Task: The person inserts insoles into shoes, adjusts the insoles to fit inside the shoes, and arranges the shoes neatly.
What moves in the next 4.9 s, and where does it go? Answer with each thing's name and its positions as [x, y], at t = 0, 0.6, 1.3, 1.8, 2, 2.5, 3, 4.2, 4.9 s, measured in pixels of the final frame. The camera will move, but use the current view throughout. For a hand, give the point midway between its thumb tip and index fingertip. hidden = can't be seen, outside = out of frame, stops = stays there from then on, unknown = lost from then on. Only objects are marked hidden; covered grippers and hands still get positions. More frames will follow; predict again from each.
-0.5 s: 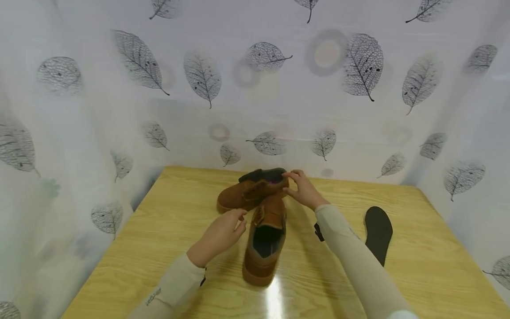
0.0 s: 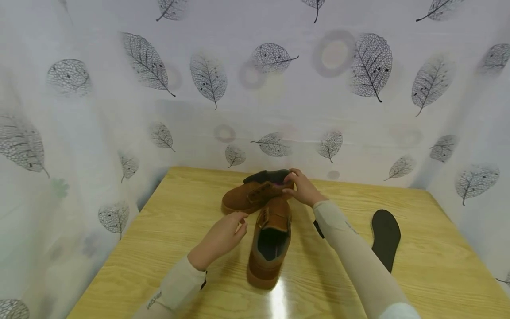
brown leather shoe: [257, 192] [260, 192] [274, 187] [288, 187] [293, 187] [305, 193] [312, 201] [317, 221] [317, 235]
left hand: [247, 221] [247, 223] [250, 225] [249, 225] [249, 226] [252, 227] [256, 228] [261, 228] [261, 228]
right hand: [284, 187] [286, 186] [301, 185] [312, 191] [317, 193] [324, 203] [326, 214] [325, 244] [321, 262]

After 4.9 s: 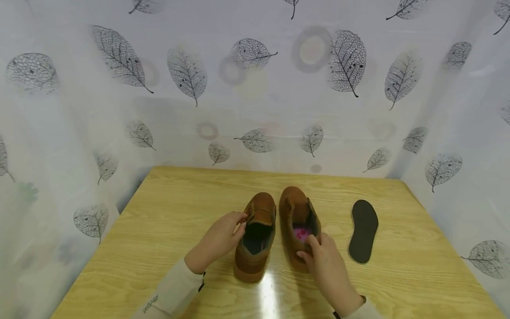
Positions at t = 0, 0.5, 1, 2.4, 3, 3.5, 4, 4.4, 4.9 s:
left hand: [245, 223] [247, 223] [246, 223] [264, 218] [287, 225] [286, 227] [284, 227] stops
right hand: [304, 253] [301, 261] [300, 262] [358, 236] [363, 231] [360, 233] [360, 233] [359, 233] [354, 229]

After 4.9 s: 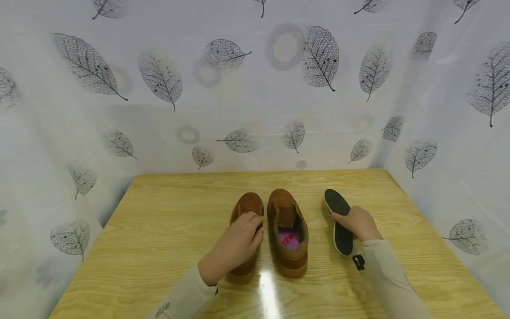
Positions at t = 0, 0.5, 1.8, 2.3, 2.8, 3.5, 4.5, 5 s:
black insole: [340, 222] [331, 216] [332, 243] [332, 244] [332, 246] [336, 253] [311, 253] [301, 248]
left hand: [265, 226] [263, 225] [290, 210] [289, 211] [291, 214] [291, 207] stops
right hand: [340, 221] [331, 218] [332, 242] [331, 244] [331, 246] [335, 251] [312, 253] [298, 248]

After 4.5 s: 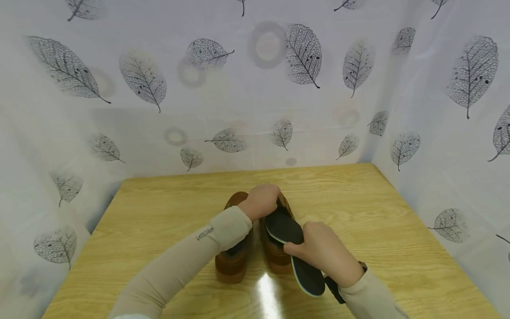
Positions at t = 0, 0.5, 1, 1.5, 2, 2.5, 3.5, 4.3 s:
black insole: [296, 248] [286, 244] [279, 233] [277, 229] [276, 230] [276, 228] [275, 221] [273, 222]
right hand: [298, 249] [285, 244] [278, 229] [272, 223] [270, 234] [275, 251] [279, 236] [273, 226]

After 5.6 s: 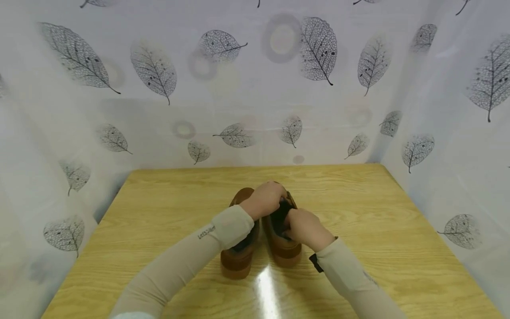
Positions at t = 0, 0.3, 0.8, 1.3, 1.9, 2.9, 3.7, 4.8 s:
left hand: [279, 201] [279, 202] [280, 202] [281, 203] [278, 201] [280, 217] [272, 212] [269, 208]
right hand: [286, 236] [289, 230] [288, 224] [289, 227] [290, 205] [287, 217] [290, 207] [290, 209]

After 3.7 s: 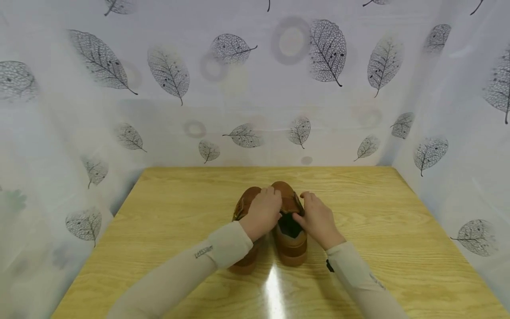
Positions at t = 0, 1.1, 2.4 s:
left hand: [278, 211] [276, 206] [243, 249]
right hand: [297, 207] [296, 209] [288, 247]

